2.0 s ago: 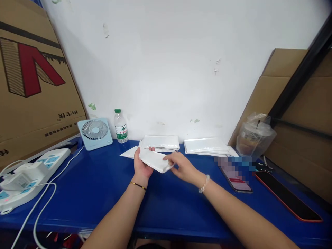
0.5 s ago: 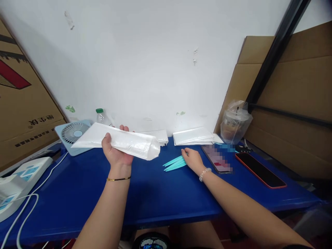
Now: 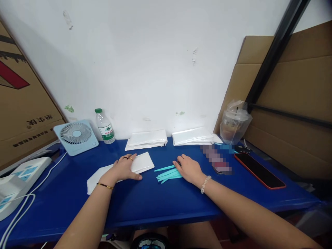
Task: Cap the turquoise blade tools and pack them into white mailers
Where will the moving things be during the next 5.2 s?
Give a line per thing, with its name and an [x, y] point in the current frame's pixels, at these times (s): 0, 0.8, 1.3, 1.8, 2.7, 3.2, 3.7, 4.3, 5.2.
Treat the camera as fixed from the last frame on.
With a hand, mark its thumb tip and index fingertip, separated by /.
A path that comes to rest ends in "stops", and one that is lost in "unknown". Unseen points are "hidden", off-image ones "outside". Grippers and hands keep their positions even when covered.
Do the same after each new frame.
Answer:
bunch of turquoise blade tools: [169, 174] [176, 174] stops
turquoise blade tool: [164, 168] [173, 162] [174, 158] [174, 158] hidden hidden hidden hidden hidden
left hand: [139, 172]/[137, 154] [169, 163]/[166, 162] [172, 168]/[171, 166] [170, 164]/[168, 165] [172, 167]/[170, 169] [169, 165]/[169, 161] [171, 163]/[170, 166] [174, 166]/[175, 161] [178, 170]/[177, 168]
right hand: [175, 161]/[178, 164] [181, 161]/[181, 161] [184, 166]/[183, 164] [187, 161]/[188, 160] [182, 165]/[184, 165] [184, 172]/[184, 169] [185, 160]/[186, 161] [182, 167]/[184, 166] [184, 171]/[186, 170]

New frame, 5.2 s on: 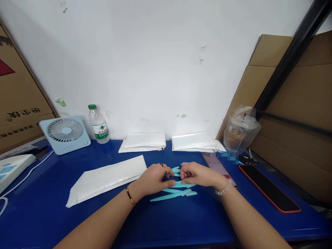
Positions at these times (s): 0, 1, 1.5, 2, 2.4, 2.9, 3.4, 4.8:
turquoise blade tool: [169, 196] [169, 196] [169, 197] [171, 180] [174, 183] hidden hidden hidden
turquoise blade tool: hidden [174, 191] [174, 191] [174, 191] [174, 191] [170, 181] [169, 173] hidden
left hand: [175, 182]/[174, 178] [171, 173]/[170, 176] [169, 176]/[172, 171] [172, 173]/[171, 177] [172, 185]/[172, 168] [170, 173]/[173, 170] [171, 173]/[171, 176] [162, 163]/[162, 164]
right hand: [183, 184]/[184, 183] [185, 173]/[186, 174] [187, 197]/[186, 189] [182, 172]/[185, 173] [189, 178]/[189, 174] [185, 183]/[186, 181] [185, 171]/[185, 171] [183, 156]/[182, 160]

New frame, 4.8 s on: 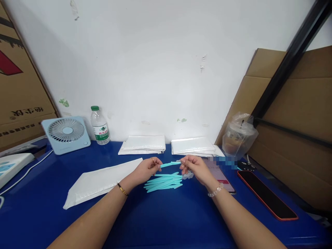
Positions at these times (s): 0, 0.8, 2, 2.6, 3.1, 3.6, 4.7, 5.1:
turquoise blade tool: hidden hidden hidden hidden hidden [166, 178] [168, 167] [168, 167]
clear plastic blade cap: hidden hidden [184, 160] [177, 164] [171, 167] hidden hidden hidden
clear plastic blade cap: hidden hidden [185, 179] [185, 179] [185, 179] hidden [180, 163] [175, 166]
left hand: [162, 166]/[162, 167] [160, 164]/[161, 166] [161, 166]/[159, 168] [163, 168]/[162, 170] [157, 166]/[157, 166] [163, 178]/[161, 179] [164, 168]/[160, 169] [164, 169]/[161, 170]
right hand: [183, 160]/[181, 164] [183, 161]/[182, 163] [188, 160]/[186, 160] [181, 164]/[180, 166] [185, 178]/[185, 176] [189, 175]/[188, 176] [185, 158]/[186, 162] [181, 162]/[181, 166]

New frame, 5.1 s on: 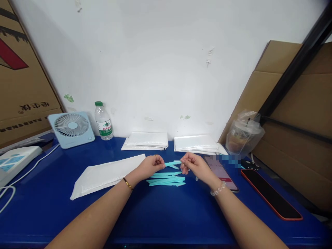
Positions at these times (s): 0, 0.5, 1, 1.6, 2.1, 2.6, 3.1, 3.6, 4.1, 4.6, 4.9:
turquoise blade tool: [168, 174] [169, 173] [168, 160] [173, 159] [169, 163] [166, 161] hidden hidden hidden hidden hidden
turquoise blade tool: hidden hidden hidden hidden hidden [172, 179] [173, 164] [174, 164] [174, 164] [171, 160] [170, 162]
clear plastic blade cap: [198, 177] [198, 177] [198, 177] [198, 177] [196, 177] [195, 177] [189, 155] [189, 156] [182, 161] hidden hidden
left hand: [167, 165]/[163, 166] [166, 174]/[164, 173] [161, 160]/[162, 164] [167, 160]/[165, 168] [167, 169]/[166, 164] [169, 184]/[165, 179] [168, 167]/[164, 171] [168, 165]/[165, 168] [168, 165]/[166, 168] [167, 172]/[166, 165] [166, 175]/[163, 175]
right hand: [183, 158]/[184, 162] [187, 168]/[187, 170] [191, 157]/[189, 158] [191, 155]/[186, 156] [182, 163]/[179, 163] [199, 179]/[197, 176] [193, 153]/[191, 153] [193, 152]/[193, 155] [185, 157]/[186, 160] [184, 155]/[183, 157] [189, 164]/[187, 163]

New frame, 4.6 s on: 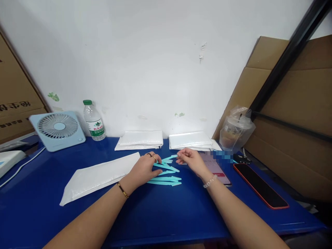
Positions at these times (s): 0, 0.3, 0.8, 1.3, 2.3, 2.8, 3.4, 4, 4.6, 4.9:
left hand: [162, 171]/[161, 165] [161, 174]/[158, 174] [160, 165]/[159, 167] [160, 160]/[158, 163] [160, 161]/[158, 163] [160, 160]/[159, 163] [161, 168]/[160, 164] [162, 165]/[159, 167] stops
right hand: [178, 154]/[178, 155] [184, 161]/[182, 161] [184, 156]/[183, 157] [180, 157]/[179, 158] [179, 155]/[178, 156] [179, 156]/[178, 157] [191, 157]/[190, 155] [185, 150]/[186, 149] [185, 149]/[185, 152] [183, 150]/[184, 155]

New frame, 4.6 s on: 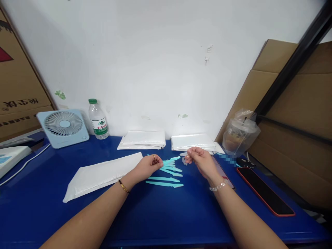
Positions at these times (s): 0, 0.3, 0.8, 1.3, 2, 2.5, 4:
left hand: [165, 164]/[162, 166] [165, 164]/[162, 166] [159, 163]/[158, 165] [164, 178]/[162, 178] [165, 165]/[161, 166] [164, 165]/[162, 167] [160, 160]/[159, 164]
right hand: [188, 151]/[188, 154] [186, 151]/[187, 156] [186, 156]/[186, 156] [188, 159]/[188, 158] [184, 154]/[184, 158] [179, 158]/[179, 162] [185, 157]/[180, 157]

